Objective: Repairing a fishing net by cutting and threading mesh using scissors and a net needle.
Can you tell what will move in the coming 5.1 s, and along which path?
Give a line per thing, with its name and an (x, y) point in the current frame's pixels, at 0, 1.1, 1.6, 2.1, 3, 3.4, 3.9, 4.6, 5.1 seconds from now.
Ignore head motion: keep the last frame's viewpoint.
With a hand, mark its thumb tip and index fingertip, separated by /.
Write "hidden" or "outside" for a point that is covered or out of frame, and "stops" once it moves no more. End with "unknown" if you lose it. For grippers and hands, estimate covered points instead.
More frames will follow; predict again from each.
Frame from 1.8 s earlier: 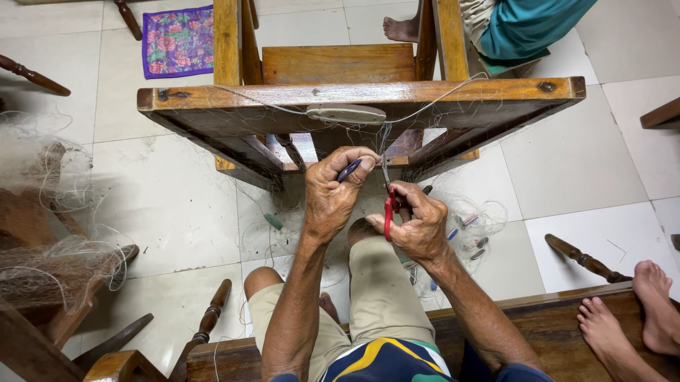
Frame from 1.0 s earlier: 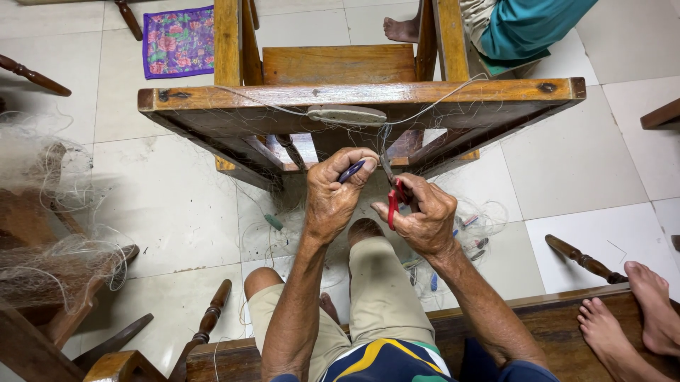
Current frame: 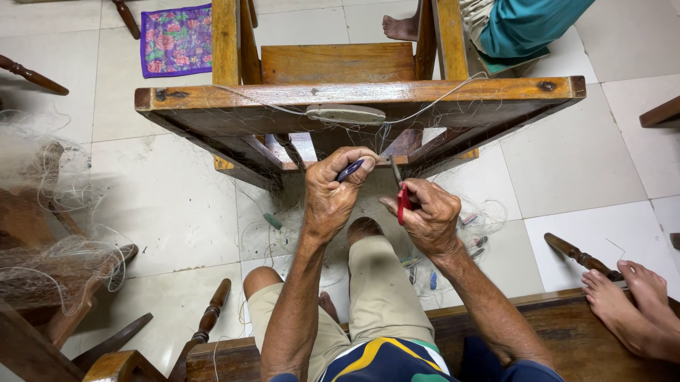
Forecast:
red-handled scissors: (402, 191) (397, 192) (398, 189) (400, 208) (395, 192) (415, 197) (412, 180) (423, 190) (408, 185)
right hand: (384, 195)/(401, 185) (379, 199)/(399, 183) (379, 194)/(399, 184) (379, 217)/(399, 199) (378, 199)/(397, 186) (391, 204)/(412, 186) (388, 187)/(415, 171) (399, 196)/(423, 179) (386, 195)/(409, 177)

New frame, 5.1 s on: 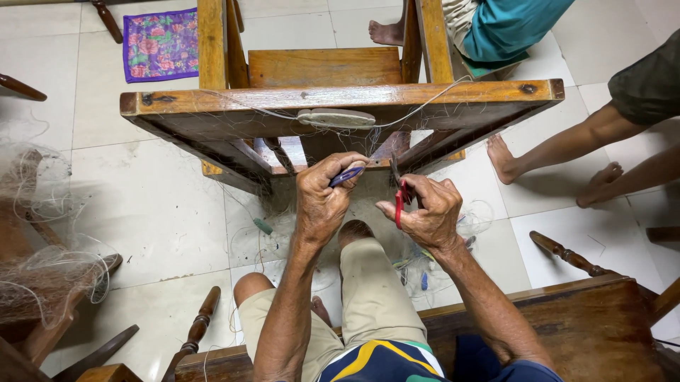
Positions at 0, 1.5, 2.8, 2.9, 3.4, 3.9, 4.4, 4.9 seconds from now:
red-handled scissors: (399, 189) (411, 184) (406, 183) (408, 183) (407, 178) (406, 173) (406, 171) (430, 176)
right hand: (378, 199)/(401, 181) (387, 193)/(408, 176) (389, 200)/(404, 174) (391, 201)/(406, 176) (389, 195)/(405, 172) (390, 190)/(403, 165) (389, 190)/(403, 163) (405, 183)/(420, 162)

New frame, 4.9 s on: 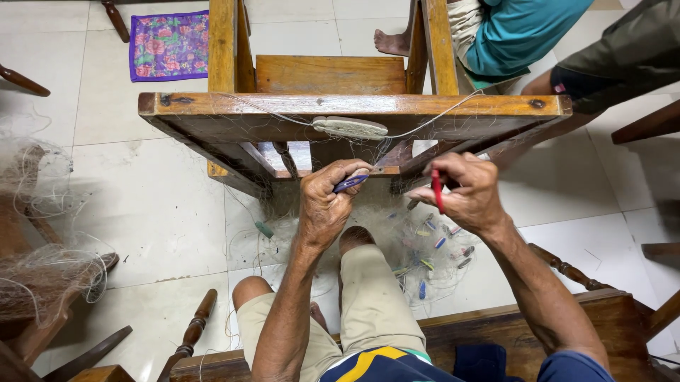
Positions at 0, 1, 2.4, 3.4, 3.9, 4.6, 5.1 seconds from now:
red-handled scissors: (437, 185) (330, 315) outside outside hidden hidden hidden
purple net needle: (350, 183) (309, 322) outside outside (126, 335) (122, 110) (132, 105)
grey oval net float: (350, 127) (350, 127) (350, 127) (350, 127) (350, 127) (349, 117) (346, 107)
clear fishing net with weights: (380, 216) (348, 207) stops
left hand: (364, 170)/(371, 170) (329, 311)/(323, 298) outside outside (133, 315)/(129, 303) (147, 91)/(138, 81) (150, 90)/(148, 85)
right hand: (411, 191)/(427, 171) (326, 325)/(320, 292) outside (265, 358)/(264, 353) (397, 145)/(408, 131) (344, 138)/(364, 96) (352, 110)/(360, 94)

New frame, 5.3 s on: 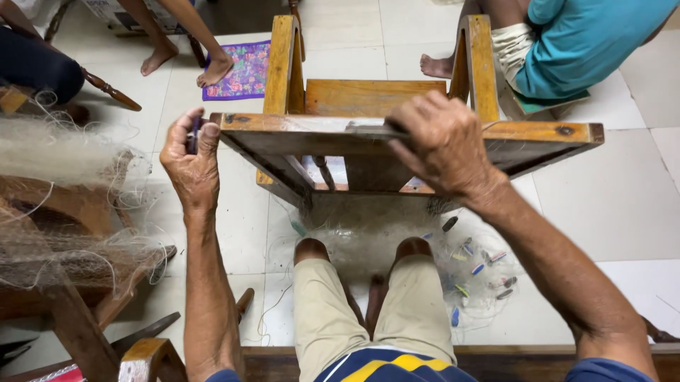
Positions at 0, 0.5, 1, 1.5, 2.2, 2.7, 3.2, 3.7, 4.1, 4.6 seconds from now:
purple net needle: (195, 135) (364, 196) (372, 199) (382, 219) (379, 220) (380, 218) (377, 223) (370, 230) (365, 236) (369, 242)
grey oval net float: (380, 129) (386, 129) (399, 131) (409, 134) (409, 131) (405, 122) (405, 114) stops
clear fishing net with weights: (380, 223) (385, 218) (384, 217) (398, 223) (401, 224) (399, 223) (398, 221) (401, 222) (393, 223) (399, 220)
left hand: (213, 123)/(199, 112) (355, 183)/(359, 158) (365, 204)/(365, 178) (385, 218)/(381, 194) (384, 215)/(378, 192) (384, 213)/(378, 189) (376, 214)/(374, 189) (375, 222)/(374, 203) (371, 228)/(369, 224) (375, 234)/(369, 232)
right hand: (393, 136)/(397, 123) (384, 143)/(380, 118) (398, 138)/(395, 118) (408, 139)/(408, 117) (411, 136)/(412, 111) (417, 119)/(412, 109) (427, 117)/(429, 106) (415, 208)/(411, 196) (386, 220)/(379, 208) (362, 178)/(371, 163)

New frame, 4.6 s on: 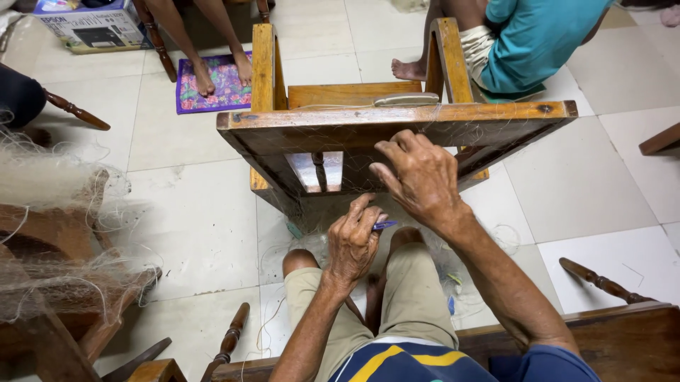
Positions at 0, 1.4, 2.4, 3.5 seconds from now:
purple net needle: (381, 225) (379, 220) (312, 122) (382, 19)
clear fishing net with weights: (391, 214) (398, 220) (391, 231) (400, 227)
left hand: (387, 217)/(380, 216) (381, 214)/(379, 213) (338, 115)/(380, 119) (415, 14)/(453, 35)
right hand: (374, 161)/(379, 148) (378, 164)/(375, 165) (378, 169)/(374, 169) (370, 182)/(370, 173)

